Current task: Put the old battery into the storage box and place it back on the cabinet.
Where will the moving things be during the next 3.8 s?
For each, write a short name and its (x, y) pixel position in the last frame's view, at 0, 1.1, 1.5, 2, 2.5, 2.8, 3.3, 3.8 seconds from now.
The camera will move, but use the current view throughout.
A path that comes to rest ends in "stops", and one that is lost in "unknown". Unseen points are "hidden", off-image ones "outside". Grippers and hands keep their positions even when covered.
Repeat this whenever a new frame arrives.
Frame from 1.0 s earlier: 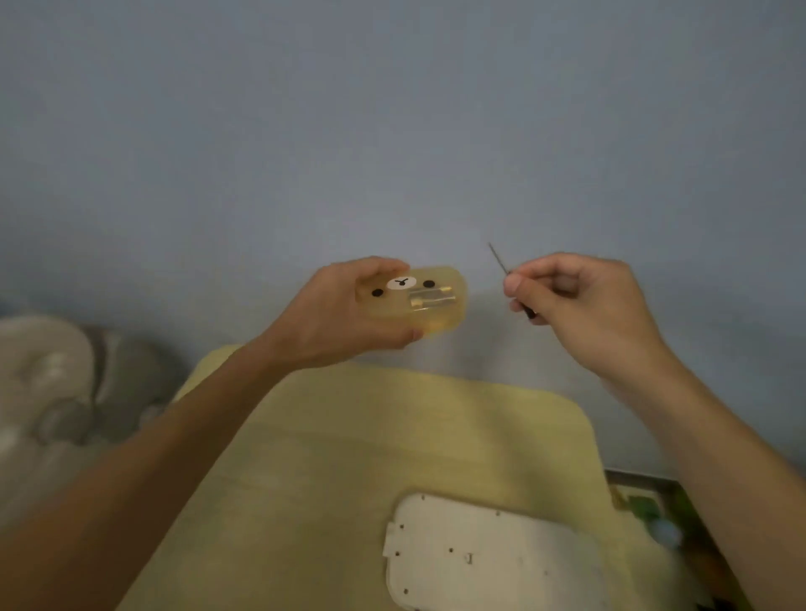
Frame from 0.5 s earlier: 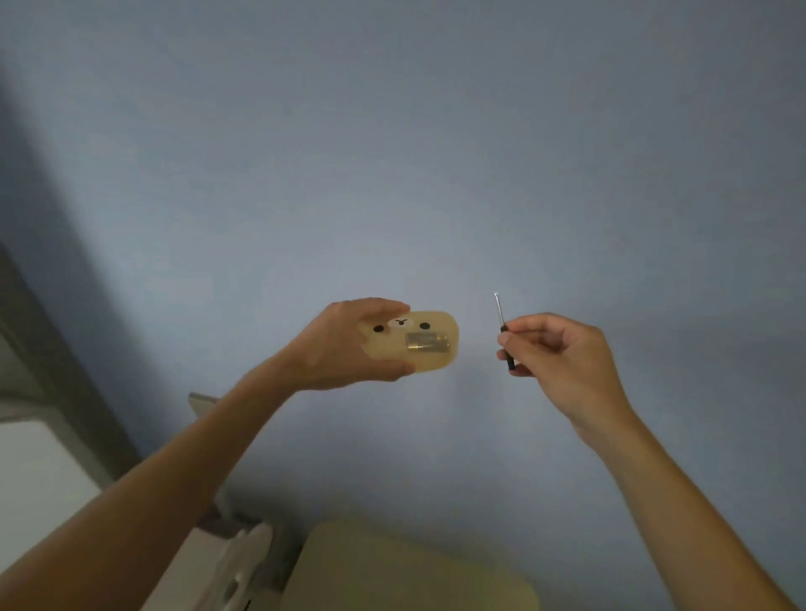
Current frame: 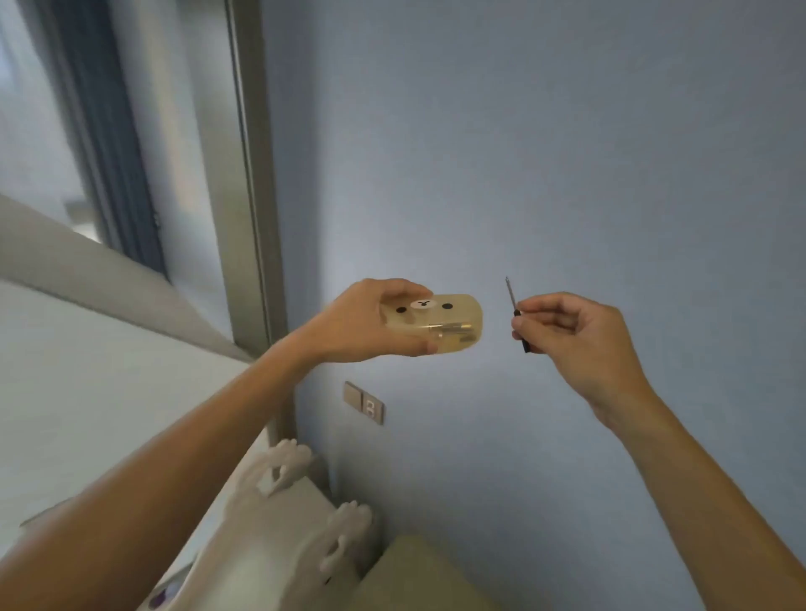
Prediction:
translucent yellow bear-face storage box: (431, 322) hidden hidden outside outside outside hidden hidden
small black-handled screwdriver: (518, 315) hidden outside outside outside outside outside hidden

